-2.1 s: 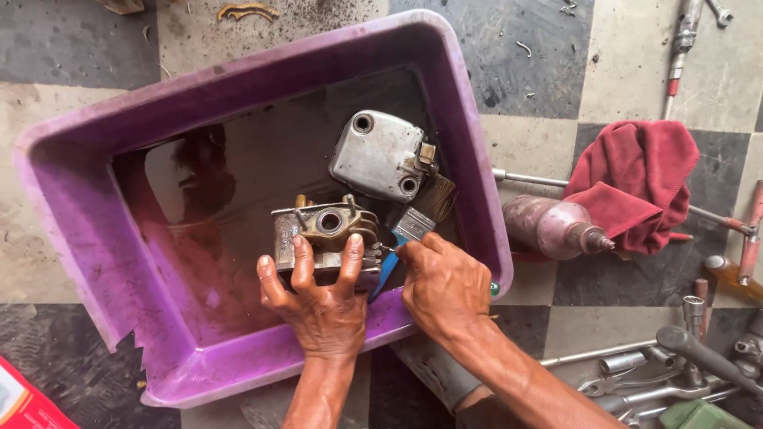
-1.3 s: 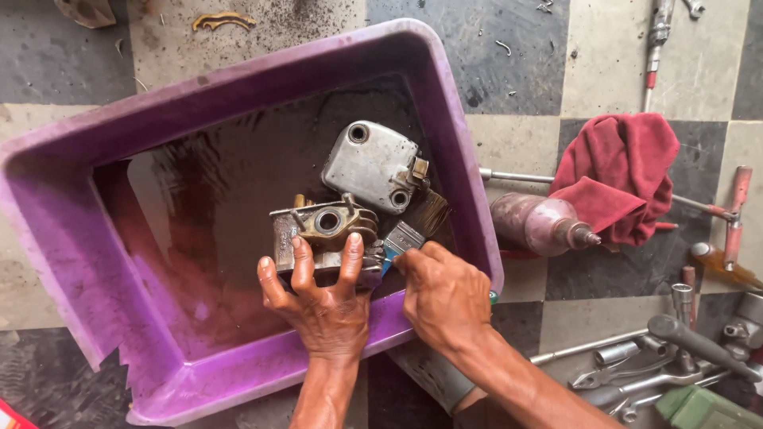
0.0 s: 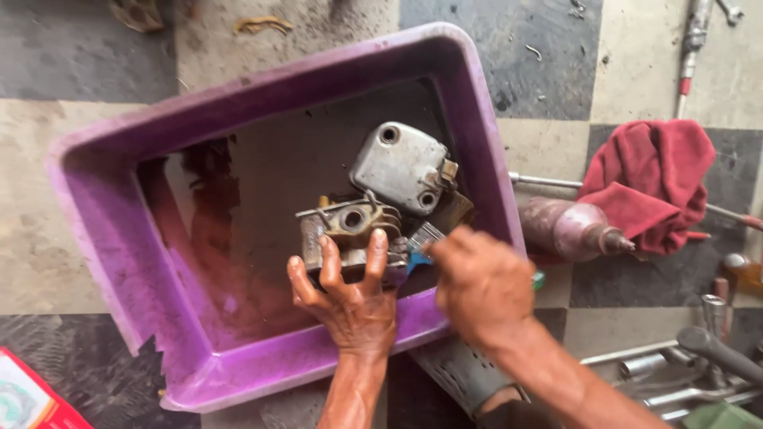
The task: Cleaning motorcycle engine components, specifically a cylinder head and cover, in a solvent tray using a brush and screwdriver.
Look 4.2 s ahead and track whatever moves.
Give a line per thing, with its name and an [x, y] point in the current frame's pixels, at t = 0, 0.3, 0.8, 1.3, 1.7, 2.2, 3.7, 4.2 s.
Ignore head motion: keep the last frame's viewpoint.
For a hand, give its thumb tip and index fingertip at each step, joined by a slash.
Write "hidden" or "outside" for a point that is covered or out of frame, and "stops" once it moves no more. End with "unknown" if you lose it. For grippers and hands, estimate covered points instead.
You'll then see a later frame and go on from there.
finned metal cylinder head: [351, 242] [353, 245] [359, 238] [364, 238] [367, 237] [361, 236] stops
green-handled screwdriver: [489, 268] [485, 270] [478, 252] [480, 244] [481, 257] [484, 274] [469, 248] [465, 256]
left hand: [395, 260]/[382, 239] [391, 259]/[382, 240] [383, 266]/[392, 239] [391, 266]/[399, 244] [395, 274]/[400, 243] [386, 267]/[393, 237] stops
right hand: [447, 256]/[429, 249] [445, 267]/[426, 256] [450, 260]/[429, 255] [446, 262]/[433, 258] [442, 268]/[431, 263] [455, 279]/[434, 274] [437, 262]/[417, 260] [431, 264]/[413, 265]

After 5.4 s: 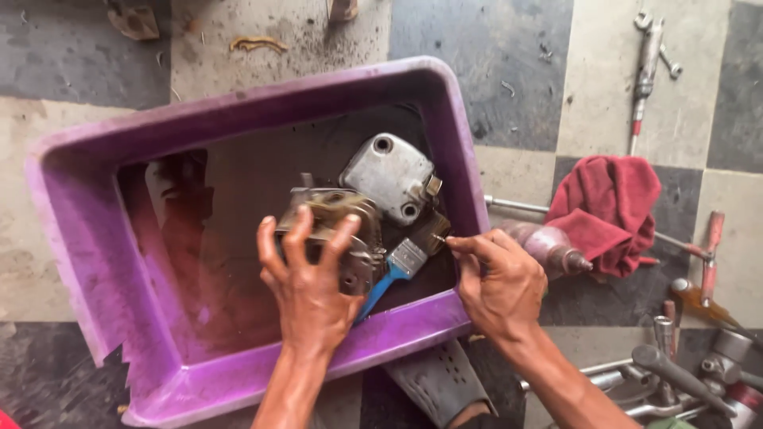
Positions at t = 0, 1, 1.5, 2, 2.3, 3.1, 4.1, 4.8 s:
finned metal cylinder head: [334, 236] [292, 322] [312, 332] [311, 326] [300, 311] [283, 305] [283, 305] [293, 301]
green-handled screwdriver: [486, 254] [461, 258] [409, 264] [386, 251] [397, 260] [386, 229] [383, 231] [369, 240]
left hand: [362, 286]/[356, 219] [251, 373]/[248, 254] [334, 407]/[286, 286] [344, 396]/[285, 282] [339, 362]/[275, 277] [328, 358]/[248, 272] [328, 350]/[239, 278] [337, 356]/[255, 279]
right hand: [464, 246]/[455, 237] [457, 259]/[453, 243] [397, 267]/[423, 258] [372, 254]/[412, 257] [372, 263]/[404, 266] [368, 224]/[401, 236] [363, 231]/[396, 241] [340, 233]/[380, 240]

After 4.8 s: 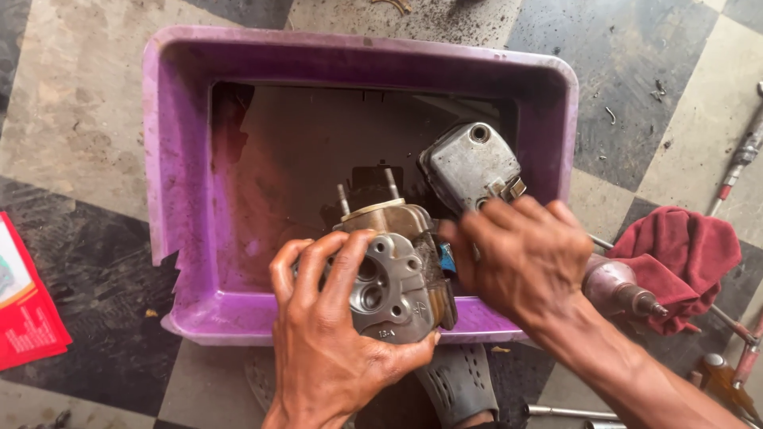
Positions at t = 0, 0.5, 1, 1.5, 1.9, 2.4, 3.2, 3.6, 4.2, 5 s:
finned metal cylinder head: [391, 272] [391, 272] [381, 271] [383, 271] [389, 276] [351, 270] [341, 253] [346, 245] [332, 220] [340, 220]
green-handled screwdriver: [471, 234] [476, 236] [476, 284] [480, 286] [481, 251] [470, 247] [508, 252] [503, 243] [428, 301] [406, 273]
left hand: [417, 337]/[364, 241] [410, 332]/[364, 235] [402, 331]/[363, 235] [402, 330]/[367, 230] [406, 342]/[371, 237] [374, 306]/[325, 223] [382, 310]/[311, 219] [386, 301]/[320, 220] [366, 260]/[344, 178] [369, 262]/[350, 190]
right hand: [444, 220]/[481, 237] [445, 230]/[482, 242] [451, 279]/[490, 287] [449, 275]/[486, 278] [458, 255]/[499, 274] [453, 251]/[481, 258] [438, 267]/[458, 258] [461, 243]/[474, 239] [427, 311]/[416, 275] [412, 294]/[404, 257]

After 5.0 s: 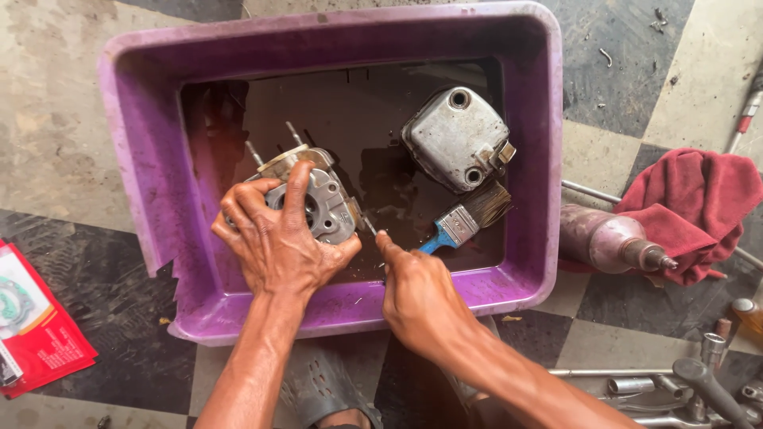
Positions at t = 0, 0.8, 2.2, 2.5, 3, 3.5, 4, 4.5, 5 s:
finned metal cylinder head: [310, 203] [314, 202] [315, 203] [316, 204] [319, 201] [317, 201] [326, 195] [305, 215] [305, 214]
green-handled screwdriver: [386, 245] [397, 261] [406, 223] [414, 265] [394, 248] [401, 268] [417, 214] [402, 250] [391, 246]
left hand: [349, 239]/[313, 170] [354, 242]/[321, 172] [355, 248]/[324, 176] [354, 246]/[324, 174] [355, 244]/[325, 173] [354, 242]/[325, 171] [357, 246]/[327, 173] [358, 233]/[276, 181] [359, 229]/[274, 178]
right hand: [395, 266]/[383, 230] [403, 279]/[389, 245] [403, 246]/[396, 219] [413, 274]/[405, 245] [395, 267]/[388, 237] [403, 280]/[392, 247] [412, 237]/[405, 207] [409, 268]/[393, 234] [394, 262]/[382, 229]

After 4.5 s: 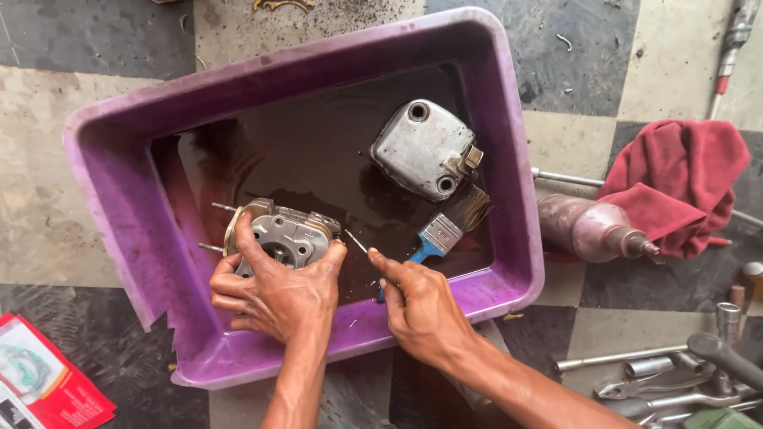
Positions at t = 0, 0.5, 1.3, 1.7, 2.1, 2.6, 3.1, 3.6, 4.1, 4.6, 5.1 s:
finned metal cylinder head: [281, 243] [282, 242] [275, 244] [283, 245] [287, 244] [287, 241] [288, 265] [290, 269] stops
green-handled screwdriver: [383, 266] [370, 263] [363, 253] [384, 222] [383, 270] [376, 236] [390, 282] [377, 296] [373, 282] [384, 278] [366, 256]
silver metal cylinder head cover: [423, 150] [423, 150] [423, 150] [419, 126] stops
left hand: [338, 254]/[248, 214] [340, 249]/[246, 212] [338, 239]/[236, 220] [340, 250]/[245, 220] [342, 244]/[246, 220] [344, 250]/[251, 216] [331, 294]/[250, 249] [336, 296]/[257, 255] [333, 298]/[256, 263] stops
right hand: [391, 284]/[372, 251] [375, 280]/[360, 248] [365, 264]/[358, 236] [384, 240]/[378, 208] [381, 278]/[371, 252] [386, 247]/[377, 212] [406, 301]/[382, 268] [396, 324]/[373, 291] [401, 307]/[372, 268] [414, 297]/[361, 269] [374, 273]/[339, 249]

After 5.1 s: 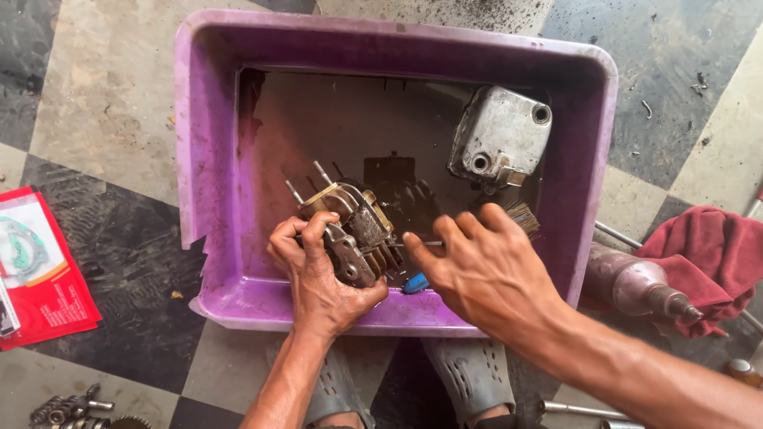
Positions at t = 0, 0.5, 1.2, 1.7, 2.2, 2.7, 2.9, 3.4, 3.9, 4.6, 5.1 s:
finned metal cylinder head: [351, 235] [350, 233] [343, 234] [343, 234] [342, 241] [336, 235] [333, 235] [315, 242] [320, 245] [280, 301] [309, 260]
green-handled screwdriver: [441, 243] [454, 234] [456, 232] [448, 227] [479, 253] [455, 233] [451, 227] [520, 261] [472, 270] [434, 287] [420, 293]
left hand: [380, 277]/[332, 216] [386, 271]/[332, 211] [390, 269]/[326, 211] [383, 271]/[325, 212] [381, 272]/[318, 215] [373, 271]/[312, 216] [374, 271]/[310, 215] [331, 251]/[271, 203] [320, 233]/[277, 200] [314, 274]/[240, 287] [364, 249]/[258, 234]
right hand: [446, 262]/[414, 229] [425, 260]/[404, 232] [430, 252]/[405, 236] [425, 256]/[401, 228] [490, 263]/[452, 244] [434, 257]/[404, 239] [435, 251]/[404, 231] [505, 258]/[488, 241] [483, 277]/[462, 260] unknown

